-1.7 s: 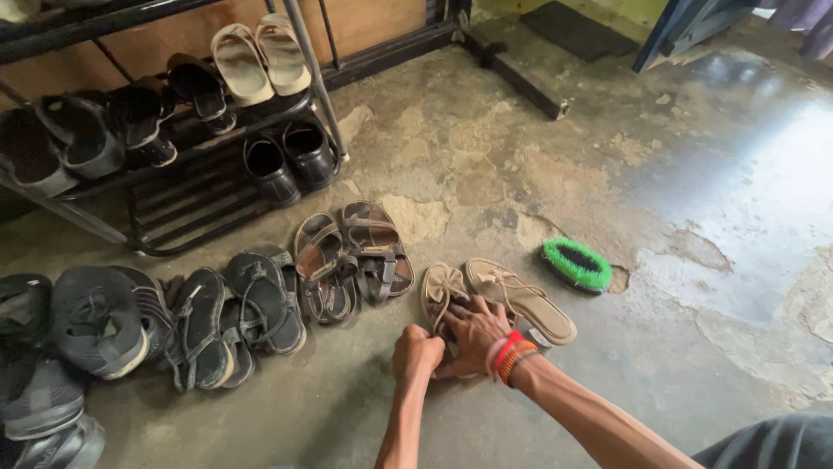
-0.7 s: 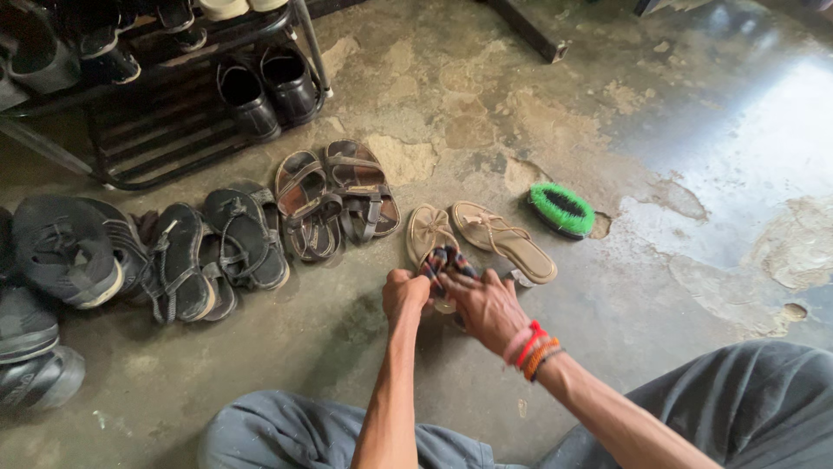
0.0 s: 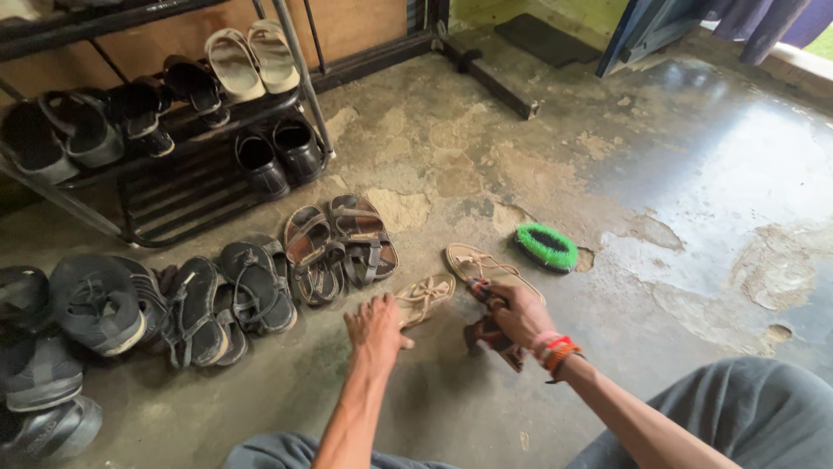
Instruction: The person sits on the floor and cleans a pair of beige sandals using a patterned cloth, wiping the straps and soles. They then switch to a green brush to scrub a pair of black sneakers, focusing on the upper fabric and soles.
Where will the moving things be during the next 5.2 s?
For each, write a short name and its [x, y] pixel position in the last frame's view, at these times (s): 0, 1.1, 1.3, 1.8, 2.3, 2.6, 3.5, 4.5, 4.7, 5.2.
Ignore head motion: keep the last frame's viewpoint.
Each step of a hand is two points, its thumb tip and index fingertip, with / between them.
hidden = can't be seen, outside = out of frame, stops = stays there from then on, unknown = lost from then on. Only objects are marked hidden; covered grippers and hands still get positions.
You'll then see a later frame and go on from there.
beige heeled sandal with bow: [413, 304] [409, 301] [408, 301] [412, 300] [411, 294] [407, 296] [425, 281] [411, 237] [421, 235] [424, 218]
striped patterned cloth: [492, 323] [462, 297] [457, 301] [460, 310] [464, 313] [484, 332] [430, 316] [499, 239] [499, 237] [484, 223]
left hand: [403, 334]/[386, 290] [380, 295]/[388, 283] [376, 295]/[387, 279] [379, 298]/[388, 280] [383, 306]/[386, 277] [375, 325]/[367, 289] [404, 281]/[398, 290] [387, 283]/[367, 246] [420, 271]/[385, 241] [395, 201]/[435, 196]
right hand: [498, 304]/[485, 295] [468, 310]/[448, 291] [463, 313]/[449, 298] [464, 325]/[453, 303] [461, 320]/[461, 318] [484, 334]/[472, 306] [435, 323]/[415, 281] [470, 208]/[478, 192] [462, 205]/[478, 188] [452, 195]/[470, 171]

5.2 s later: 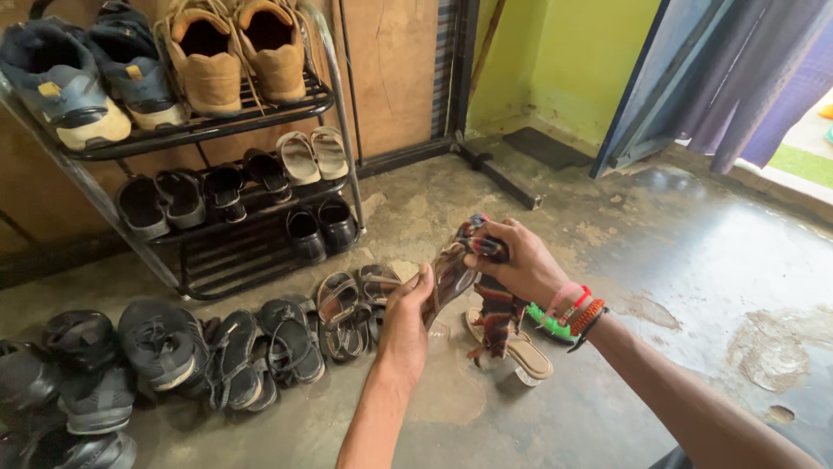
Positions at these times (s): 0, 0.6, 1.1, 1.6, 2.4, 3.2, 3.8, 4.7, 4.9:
beige heeled sandal with bow: [445, 280] [452, 285] [431, 269] [428, 264] [428, 263] [446, 252] [458, 251] [481, 242] [484, 249]
striped patterned cloth: [492, 287] [462, 225] [460, 243] [456, 249] [459, 234] [487, 248] [496, 264] [523, 254] [525, 256]
left hand: [426, 264]/[454, 263] [406, 259]/[437, 235] [405, 262]/[439, 244] [402, 261]/[439, 242] [390, 250]/[439, 238] [390, 249]/[449, 238] [398, 243]/[458, 236] [439, 251]/[481, 222] [459, 256]/[486, 229]
right hand: [467, 264]/[480, 246] [466, 245]/[463, 219] [443, 294]/[442, 258] [438, 295]/[433, 255] [460, 273]/[444, 250] [485, 216]/[489, 187] [483, 239]/[490, 222] [512, 226]/[520, 216] [517, 237]/[520, 225]

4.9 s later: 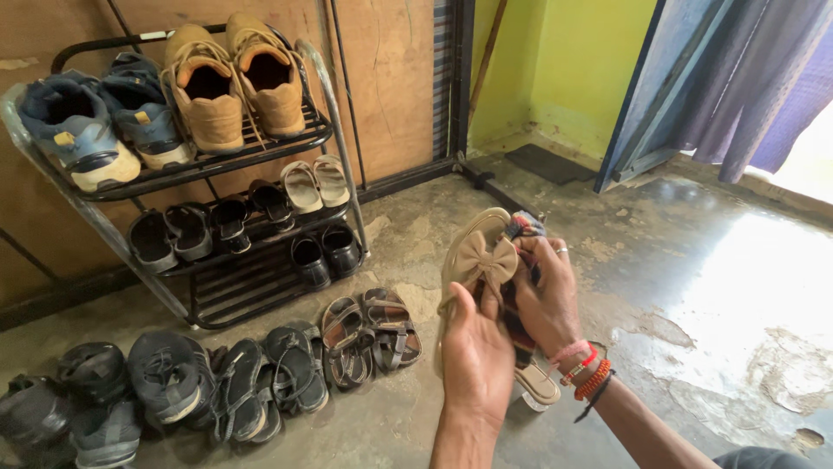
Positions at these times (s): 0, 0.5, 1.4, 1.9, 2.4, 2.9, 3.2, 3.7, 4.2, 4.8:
beige heeled sandal with bow: [478, 276] [420, 300] [395, 299] [388, 302] [398, 295] [406, 298] [430, 278] [429, 269] [429, 276] [426, 276]
striped patterned cloth: [522, 280] [486, 255] [446, 265] [430, 259] [472, 247] [481, 260] [510, 246] [479, 308] [474, 298] [462, 277]
left hand: [452, 285]/[480, 255] [483, 315]/[479, 281] [459, 314]/[460, 305] [442, 317]/[459, 286] [456, 323]/[456, 310] [457, 311]/[448, 268] [436, 305]/[434, 268] [390, 283]/[417, 261] [388, 284]/[416, 266] [423, 288]/[444, 277]
right hand: [513, 262]/[516, 249] [489, 259]/[476, 250] [489, 280]/[456, 279] [457, 281]/[431, 270] [486, 237]/[470, 224] [499, 239]/[473, 222] [521, 244]/[512, 226] [489, 280]/[490, 260] [473, 313]/[476, 287] [461, 270]/[466, 256]

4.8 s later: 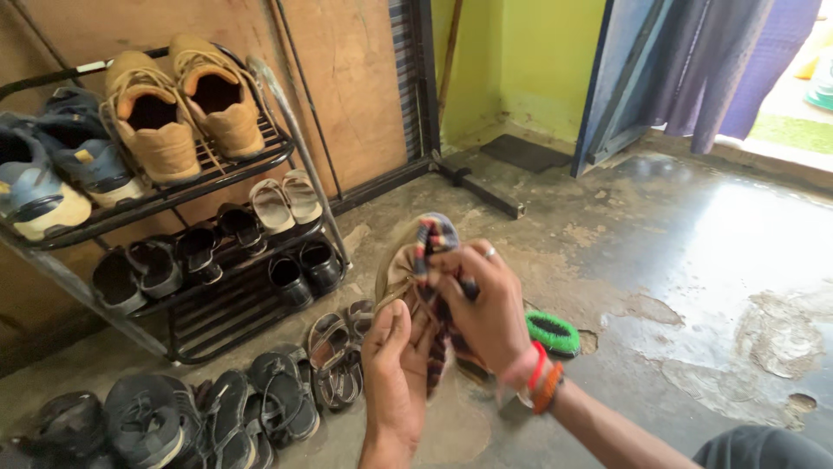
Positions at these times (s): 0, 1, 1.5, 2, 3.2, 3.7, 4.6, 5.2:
beige heeled sandal with bow: [401, 289] [393, 275] [394, 288] [384, 289] [354, 291] [378, 281] [372, 259] [374, 265]
striped patterned cloth: [439, 287] [436, 366] [441, 390] [453, 373] [430, 314] [452, 346] [466, 336] [437, 318]
left hand: [398, 303]/[420, 287] [344, 299]/[372, 268] [348, 309]/[376, 282] [430, 325]/[420, 312] [380, 307]/[400, 298] [391, 313]/[416, 294] [367, 301]/[399, 279] [384, 318]/[412, 291]
right hand: [437, 279]/[440, 265] [437, 372]/[438, 353] [453, 337]/[426, 334] [447, 327]/[447, 310] [446, 370]/[424, 326] [460, 313]/[448, 310] [467, 347]/[461, 315] [431, 367]/[424, 327]

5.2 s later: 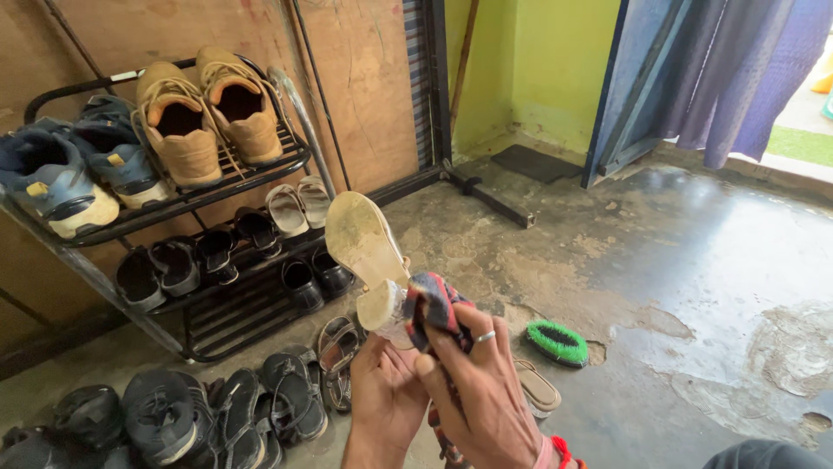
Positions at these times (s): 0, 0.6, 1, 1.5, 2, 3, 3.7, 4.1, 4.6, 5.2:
beige heeled sandal with bow: [375, 267] [395, 279] [455, 332] [458, 393] [454, 380] [448, 386] [451, 381] [452, 386] stops
striped patterned cloth: [435, 319] [470, 342] [544, 379] [568, 385] [452, 394] [450, 406] [456, 388] [456, 388] [459, 405] [483, 430]
left hand: [384, 319]/[412, 292] [422, 309]/[420, 288] [461, 355]/[433, 349] [479, 423]/[443, 412] [456, 434]/[439, 416] [452, 440]/[424, 411] [462, 443]/[432, 408] [465, 449]/[433, 407] [466, 444]/[431, 412] [466, 431]/[436, 408]
right hand: [428, 367]/[422, 328] [458, 355]/[463, 329] [536, 321]/[536, 305] [550, 360]/[546, 344] [445, 418]/[442, 412] [449, 427]/[447, 421] [438, 409]/[438, 407] [450, 410]/[452, 400] [478, 441]/[460, 413] [477, 420]/[457, 394]

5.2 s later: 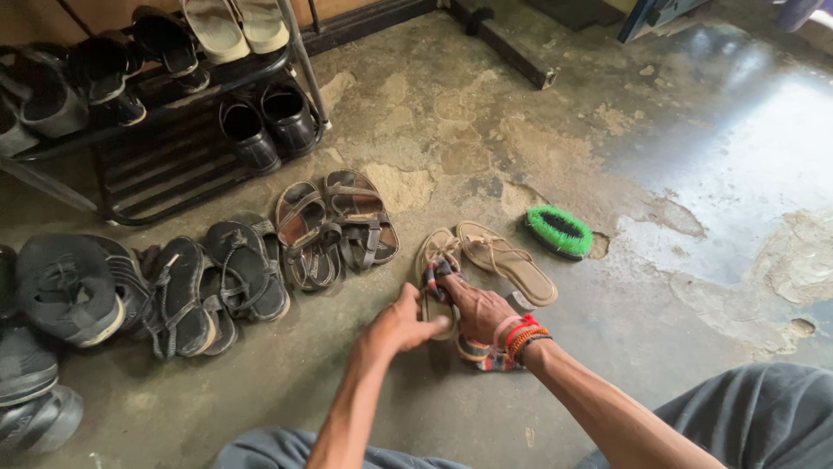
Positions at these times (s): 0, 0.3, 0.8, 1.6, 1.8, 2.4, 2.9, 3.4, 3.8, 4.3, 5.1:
beige heeled sandal with bow: [439, 280] [436, 279] [443, 288] [440, 287] [441, 286] [443, 297] [443, 295] [430, 298] [434, 315] [429, 314] [410, 312]
striped patterned cloth: [466, 326] [470, 328] [456, 286] [456, 286] [462, 299] [490, 337] [489, 321] [475, 315] [486, 326] [513, 332] [481, 364]
left hand: [447, 326]/[415, 298] [426, 300]/[407, 273] [426, 276]/[430, 306] [426, 291]/[422, 291] [431, 288]/[422, 284] [433, 293]/[418, 288] [434, 315]/[429, 304] [418, 312]/[415, 292] [411, 344]/[416, 319] [430, 277]/[434, 304] [426, 291]/[427, 307]
right hand: [460, 315]/[442, 287] [466, 316]/[440, 294] [453, 304]/[445, 283] [448, 303]/[439, 294] [466, 323]/[453, 309] [499, 326]/[480, 311] [496, 321]/[474, 282] [471, 307]/[445, 279] [493, 328]/[478, 302] [505, 298]/[516, 277] [474, 355]/[455, 340]

